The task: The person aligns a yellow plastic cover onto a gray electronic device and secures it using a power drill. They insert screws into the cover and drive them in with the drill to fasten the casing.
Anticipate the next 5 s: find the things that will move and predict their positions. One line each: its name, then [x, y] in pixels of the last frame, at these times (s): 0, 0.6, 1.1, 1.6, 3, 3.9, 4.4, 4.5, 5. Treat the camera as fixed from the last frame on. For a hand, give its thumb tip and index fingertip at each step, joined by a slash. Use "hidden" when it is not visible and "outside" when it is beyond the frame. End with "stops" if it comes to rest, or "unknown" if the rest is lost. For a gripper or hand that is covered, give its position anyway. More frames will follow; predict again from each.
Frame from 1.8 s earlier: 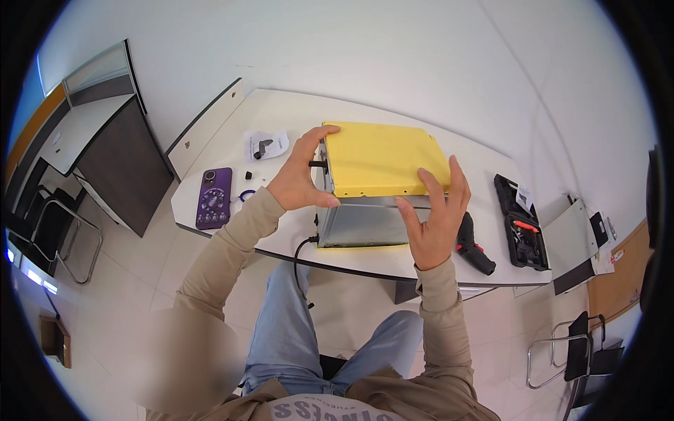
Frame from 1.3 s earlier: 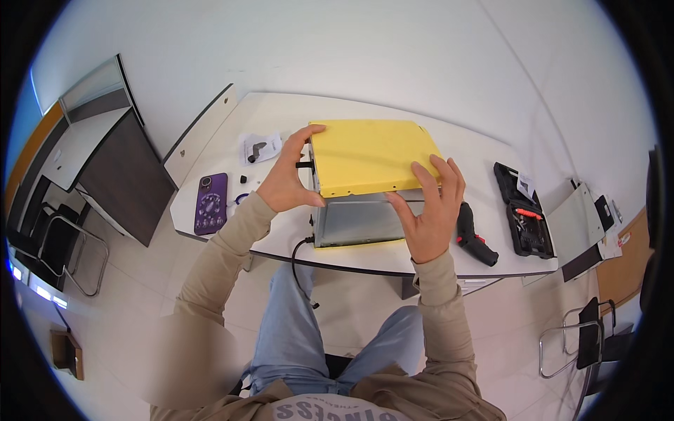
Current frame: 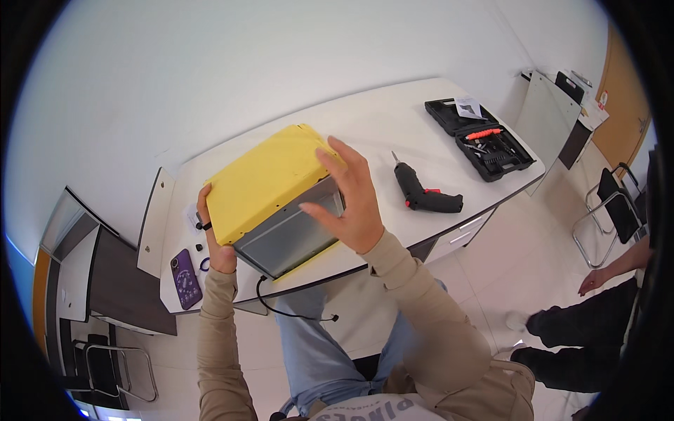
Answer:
left hand: [226, 247]/[209, 184] [234, 230]/[218, 176] [225, 239]/[214, 182] [223, 237]/[212, 180] [239, 248]/[216, 182] [232, 242]/[217, 181] stops
right hand: [305, 204]/[318, 154] [323, 188]/[325, 145] [329, 183]/[327, 144] [329, 182]/[326, 142] [348, 183]/[335, 143] [347, 182]/[332, 152] stops

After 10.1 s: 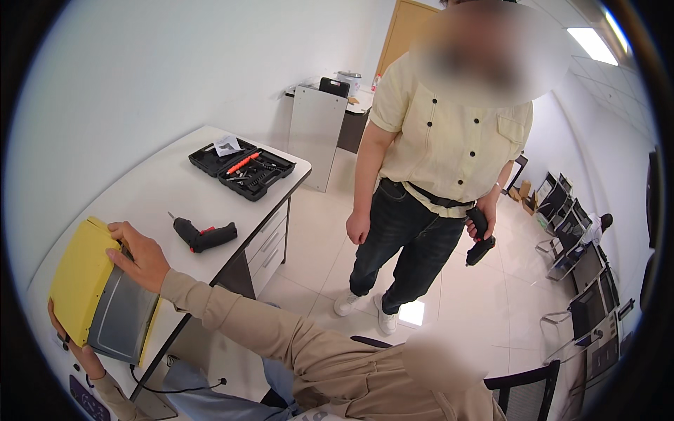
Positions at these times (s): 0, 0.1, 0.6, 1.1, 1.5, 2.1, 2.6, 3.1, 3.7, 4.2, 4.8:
left hand: [80, 334]/[56, 294] [81, 335]/[56, 295] [81, 338]/[56, 302] [82, 341]/[57, 306] [83, 340]/[59, 308] [82, 337]/[55, 304] [81, 343]/[51, 298] unknown

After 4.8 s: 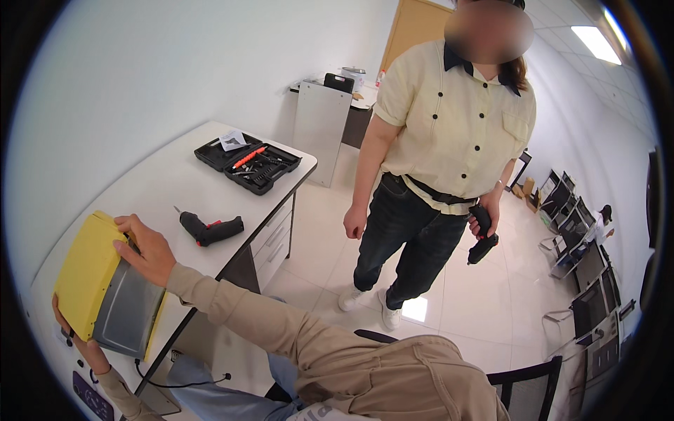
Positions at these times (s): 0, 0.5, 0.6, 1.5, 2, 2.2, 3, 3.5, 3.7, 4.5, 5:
left hand: [81, 316]/[60, 294] [82, 316]/[60, 296] [82, 317]/[60, 296] [87, 325]/[58, 287] [92, 335]/[57, 288] [91, 332]/[57, 288] unknown

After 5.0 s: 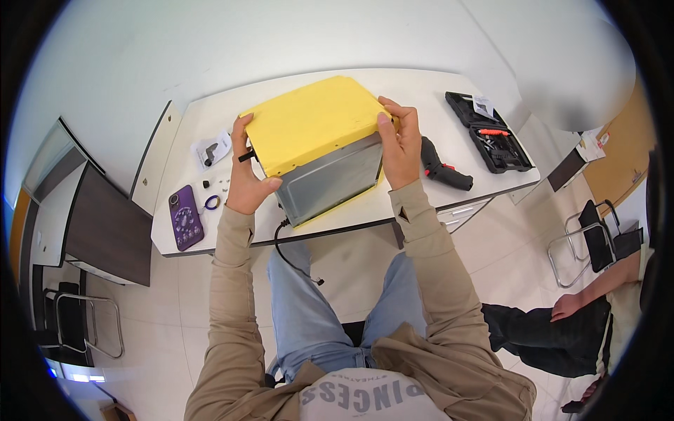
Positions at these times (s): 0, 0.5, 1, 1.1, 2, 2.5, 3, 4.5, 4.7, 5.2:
left hand: [283, 180]/[252, 114] [282, 177]/[250, 113] [283, 180]/[248, 113] [282, 181]/[248, 114] [257, 159]/[233, 112] [266, 157]/[251, 121] [328, 136]/[335, 101] [353, 146]/[358, 110] [359, 144]/[359, 108] [340, 136]/[323, 104]
right hand: [380, 116]/[385, 109] [376, 113]/[383, 107] [372, 109]/[382, 106] [371, 109]/[381, 104] [362, 110]/[369, 103] [355, 110]/[363, 106] [356, 110]/[365, 106] [377, 141]/[375, 105] [377, 142]/[372, 107] [390, 135]/[377, 113]

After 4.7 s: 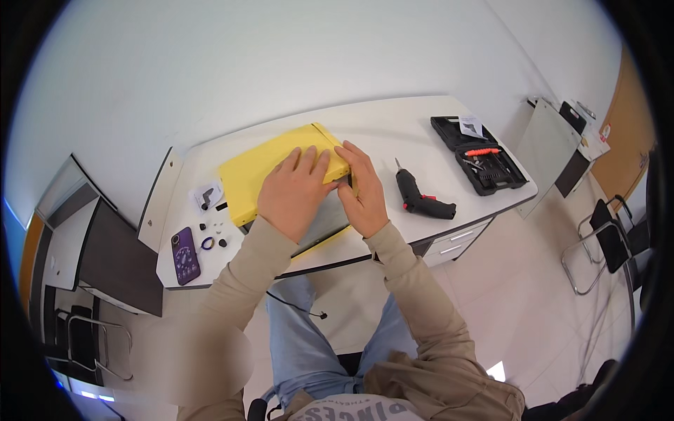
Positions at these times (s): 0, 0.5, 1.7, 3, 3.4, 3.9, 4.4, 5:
yellow device cover: [281, 169] [289, 170] [282, 172] [293, 167] [292, 166] [287, 169] [293, 162] [292, 162]
left hand: [328, 187]/[324, 153] [300, 185]/[281, 157] [270, 216]/[245, 198] [266, 212]/[260, 192] [274, 215]/[257, 196] [280, 217]/[257, 197] [285, 209]/[265, 193] [284, 198]/[268, 194]
right hand: [346, 183]/[337, 150] [358, 175]/[343, 155] [338, 167]/[338, 154] [354, 157]/[360, 139] [346, 155]/[358, 143] [343, 156]/[348, 145] [354, 149]/[353, 141] [354, 147]/[348, 136]

